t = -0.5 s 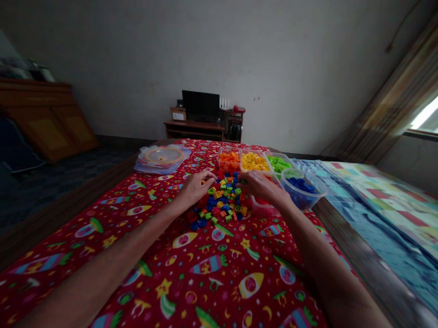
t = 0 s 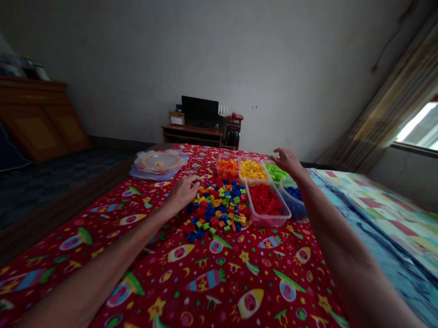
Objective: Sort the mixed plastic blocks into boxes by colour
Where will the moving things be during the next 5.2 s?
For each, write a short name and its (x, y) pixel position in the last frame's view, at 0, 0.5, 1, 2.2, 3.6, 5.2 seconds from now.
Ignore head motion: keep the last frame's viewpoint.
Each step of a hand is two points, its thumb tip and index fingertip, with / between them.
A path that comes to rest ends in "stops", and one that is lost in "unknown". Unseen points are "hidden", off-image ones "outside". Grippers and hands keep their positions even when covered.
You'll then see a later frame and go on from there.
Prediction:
left hand: (198, 183)/(203, 183) (201, 189)/(204, 185) (214, 204)/(211, 203) (216, 189)/(221, 188) (219, 195)/(216, 191) (202, 185)/(206, 182)
right hand: (270, 157)/(272, 154) (231, 193)/(228, 195) (225, 203)/(224, 201) (226, 196)/(222, 194) (238, 197)/(232, 196) (213, 187)/(218, 187)

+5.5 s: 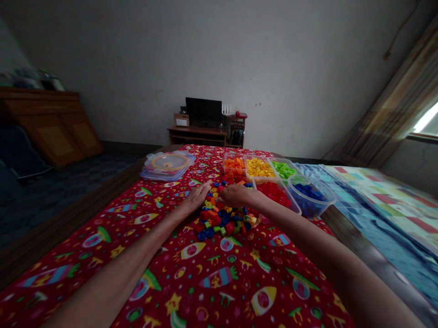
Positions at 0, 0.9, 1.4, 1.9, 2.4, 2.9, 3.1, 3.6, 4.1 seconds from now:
yellow plastic block: hidden hidden hidden hidden hidden (241, 175) (262, 173) hidden hidden
left hand: (209, 185)/(212, 183) (210, 184)/(214, 185) (212, 191)/(217, 188) (213, 196)/(213, 194) (214, 197)/(212, 193) (223, 187)/(223, 184) (214, 186)/(218, 187) (222, 193)/(226, 189) (220, 184)/(219, 183)
right hand: (217, 198)/(221, 197) (219, 184)/(219, 186) (227, 179)/(222, 180) (228, 186)/(222, 183) (227, 191)/(224, 187) (240, 176)/(240, 175) (262, 172)/(263, 171) (246, 175)/(243, 179) unknown

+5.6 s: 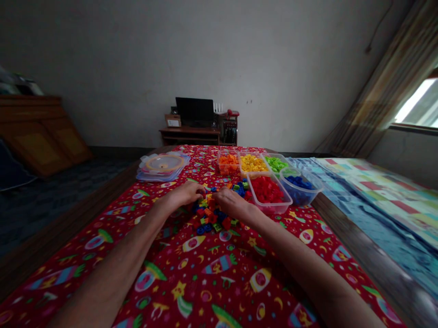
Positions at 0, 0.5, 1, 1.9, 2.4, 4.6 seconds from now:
left hand: (200, 196)/(205, 197) (203, 197)/(202, 197) (215, 189)/(213, 184) (259, 237)/(260, 233) (232, 203)/(232, 202) (214, 199)/(212, 202)
right hand: (221, 202)/(216, 204) (223, 196)/(220, 200) (218, 191)/(212, 182) (270, 171)/(269, 168) (239, 187)/(232, 187) (253, 158)/(247, 155)

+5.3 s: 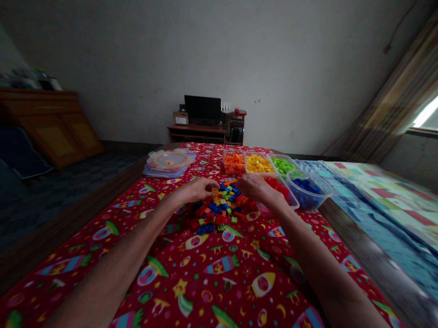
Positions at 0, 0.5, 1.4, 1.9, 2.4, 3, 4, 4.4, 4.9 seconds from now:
left hand: (214, 194)/(219, 188) (220, 195)/(223, 192) (217, 198)/(222, 194) (210, 191)/(215, 186) (207, 192)/(211, 193) (209, 193)/(214, 186) (212, 189)/(215, 189) stops
right hand: (244, 186)/(241, 191) (243, 197)/(238, 196) (248, 178)/(244, 172) (237, 150)/(235, 148) (218, 196)/(213, 197) (222, 193)/(223, 187) (228, 190)/(228, 188) stops

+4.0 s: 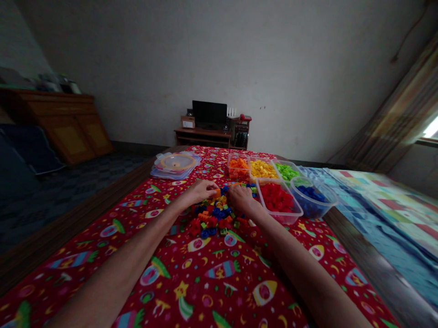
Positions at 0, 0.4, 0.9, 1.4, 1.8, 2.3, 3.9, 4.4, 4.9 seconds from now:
left hand: (216, 192)/(219, 193) (216, 194)/(218, 194) (215, 194)/(219, 195) (214, 194)/(218, 193) (215, 192)/(219, 193) (221, 184)/(219, 183) (221, 197)/(226, 194) (219, 193)/(225, 195) (216, 194)/(218, 195)
right hand: (232, 194)/(232, 192) (233, 194)/(233, 191) (233, 193)/(233, 194) (231, 189)/(230, 190) (233, 189)/(232, 189) (224, 181)/(220, 183) (233, 184)/(230, 179) (235, 189)/(233, 182) (241, 186)/(237, 182)

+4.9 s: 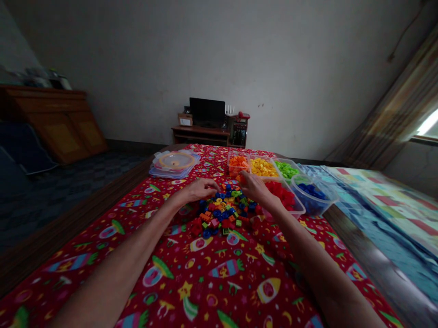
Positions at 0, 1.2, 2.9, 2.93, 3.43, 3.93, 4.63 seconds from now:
left hand: (217, 193)/(220, 194) (223, 179)/(222, 190) (209, 191)/(213, 191) (209, 191)/(212, 191) (223, 198)/(227, 200) (230, 212)/(230, 208) (222, 196)/(224, 194)
right hand: (243, 184)/(238, 180) (234, 197)/(230, 193) (230, 179)/(224, 177) (233, 177)/(227, 175) (238, 190)/(233, 190) (234, 193)/(232, 192) (236, 196)/(231, 194)

